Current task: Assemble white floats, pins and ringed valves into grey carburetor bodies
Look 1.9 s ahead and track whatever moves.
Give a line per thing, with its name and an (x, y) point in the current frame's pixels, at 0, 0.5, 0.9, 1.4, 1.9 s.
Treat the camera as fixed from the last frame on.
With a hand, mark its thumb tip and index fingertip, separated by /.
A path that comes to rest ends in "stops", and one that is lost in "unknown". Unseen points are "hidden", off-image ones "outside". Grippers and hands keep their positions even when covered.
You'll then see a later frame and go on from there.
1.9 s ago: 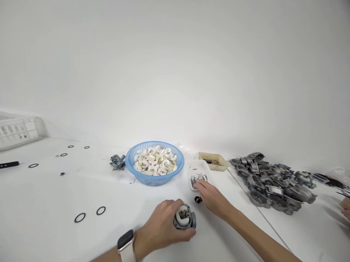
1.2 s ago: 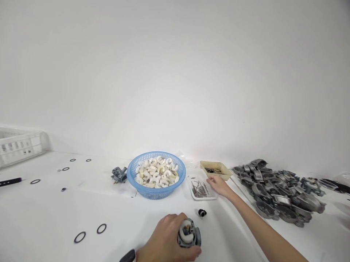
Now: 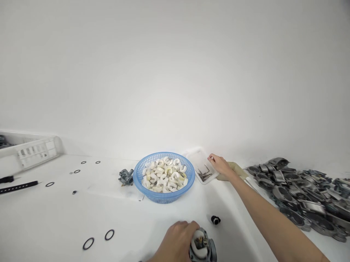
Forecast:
left hand: outside/(199, 235) outside/(202, 228) outside/(202, 239) outside/(201, 238) outside/(203, 242)
right hand: (207, 160)/(208, 158) (211, 159)/(210, 159) (217, 250)/(207, 238) (218, 255)/(208, 234) (218, 257)/(209, 239)

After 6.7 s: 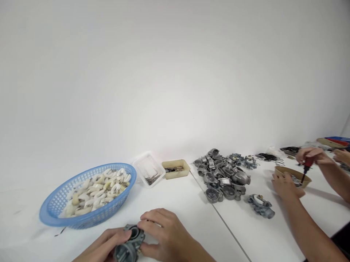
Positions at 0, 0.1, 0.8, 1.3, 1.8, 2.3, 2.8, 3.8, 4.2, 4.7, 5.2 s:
grey carburetor body: (130, 244) (127, 249) (120, 257) (123, 255) (131, 248) (131, 250) (128, 252) (125, 256) stops
right hand: (139, 243)/(137, 227) (140, 248)/(134, 229) outside/(130, 228) (133, 258)/(129, 224) (146, 183)/(148, 179) (149, 178)/(151, 175) (145, 180)/(146, 180) (145, 210)/(148, 206) (145, 212)/(146, 207) stops

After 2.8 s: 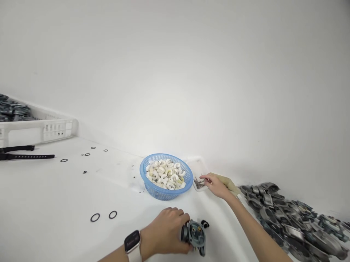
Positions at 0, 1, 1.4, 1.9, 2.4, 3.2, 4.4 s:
white plastic float: hidden hidden hidden hidden (186, 181) (204, 223) (194, 227)
left hand: (190, 255)/(187, 228) (189, 244)/(194, 215) (193, 196)/(190, 191) (177, 178)/(177, 173) (187, 183)/(185, 182) (205, 224)/(201, 219) (196, 235)/(195, 223)
right hand: (200, 180)/(199, 180) (211, 208)/(209, 206) (210, 210)/(208, 206) (211, 213)/(207, 208) (210, 213)/(207, 207) (211, 213)/(208, 209) (202, 218)/(200, 218)

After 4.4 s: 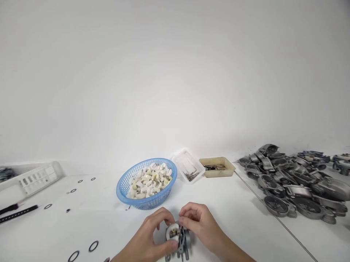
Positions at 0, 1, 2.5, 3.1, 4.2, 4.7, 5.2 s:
right hand: (178, 219)/(180, 218) (181, 233)/(178, 230) (186, 220)/(175, 222) (180, 220)/(178, 222) (182, 232)/(175, 223) (182, 236)/(176, 222) (186, 238)/(175, 215)

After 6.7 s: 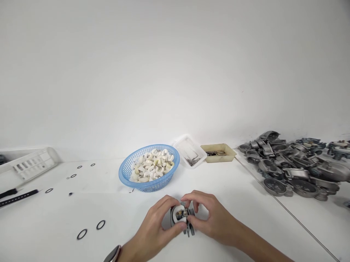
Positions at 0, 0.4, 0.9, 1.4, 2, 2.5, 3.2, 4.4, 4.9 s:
small black ringed valve: hidden (199, 199) (196, 198) (192, 206) (191, 208) (192, 208) (194, 200) (194, 210) (194, 219)
left hand: (184, 220)/(182, 211) (183, 218)/(182, 209) (183, 220)/(181, 210) (183, 218)/(182, 210) (182, 219)/(182, 209) (182, 219)/(182, 208) (182, 234)/(183, 201) (179, 230)/(180, 203) (181, 232)/(183, 209)
right hand: (193, 218)/(178, 203) (208, 203)/(192, 193) (200, 203)/(188, 198) (194, 209)/(183, 205) (196, 212)/(182, 212) (197, 213)/(184, 210) (198, 208)/(186, 203) (199, 214)/(187, 208) (199, 211)/(191, 208)

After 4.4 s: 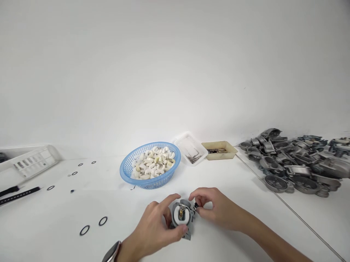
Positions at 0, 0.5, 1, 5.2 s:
small black ringed valve: (196, 207) (196, 215) (196, 214) (186, 194)
left hand: (181, 226)/(182, 200) (183, 228)/(185, 206) (189, 227)/(185, 208) (180, 210)/(182, 192)

